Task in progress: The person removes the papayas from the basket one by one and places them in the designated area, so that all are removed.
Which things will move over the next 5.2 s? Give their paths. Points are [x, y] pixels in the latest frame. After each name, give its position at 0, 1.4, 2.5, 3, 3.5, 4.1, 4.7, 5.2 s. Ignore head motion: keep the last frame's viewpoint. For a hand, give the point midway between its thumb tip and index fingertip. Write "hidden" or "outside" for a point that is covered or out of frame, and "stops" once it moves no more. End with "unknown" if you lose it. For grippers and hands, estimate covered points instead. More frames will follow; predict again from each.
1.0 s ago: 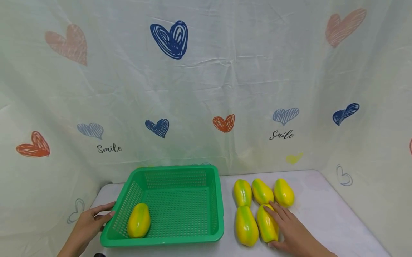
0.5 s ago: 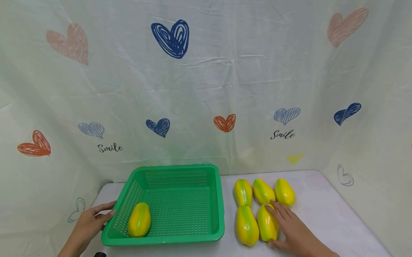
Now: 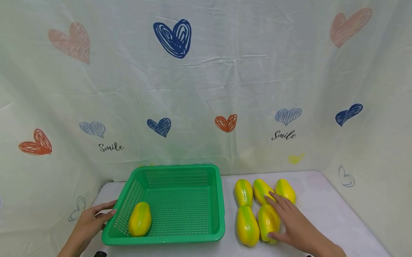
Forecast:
right hand: [265, 219] [219, 199] [166, 208] [149, 213] [140, 217] [136, 222] [135, 227] [138, 228]

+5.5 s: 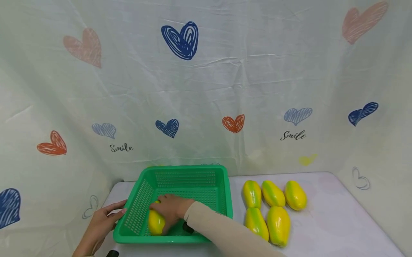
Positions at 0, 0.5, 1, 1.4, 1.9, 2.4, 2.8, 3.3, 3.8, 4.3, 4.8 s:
yellow-green papaya: [157, 218] [168, 209] [189, 197] [206, 195] [230, 190] [259, 194] [277, 202] [295, 210] [306, 218] [309, 225] [310, 232]
right hand: [151, 225] [162, 215] [183, 202] [202, 200] [228, 196] [257, 199] [276, 208] [294, 217] [305, 224] [309, 233] [311, 240]

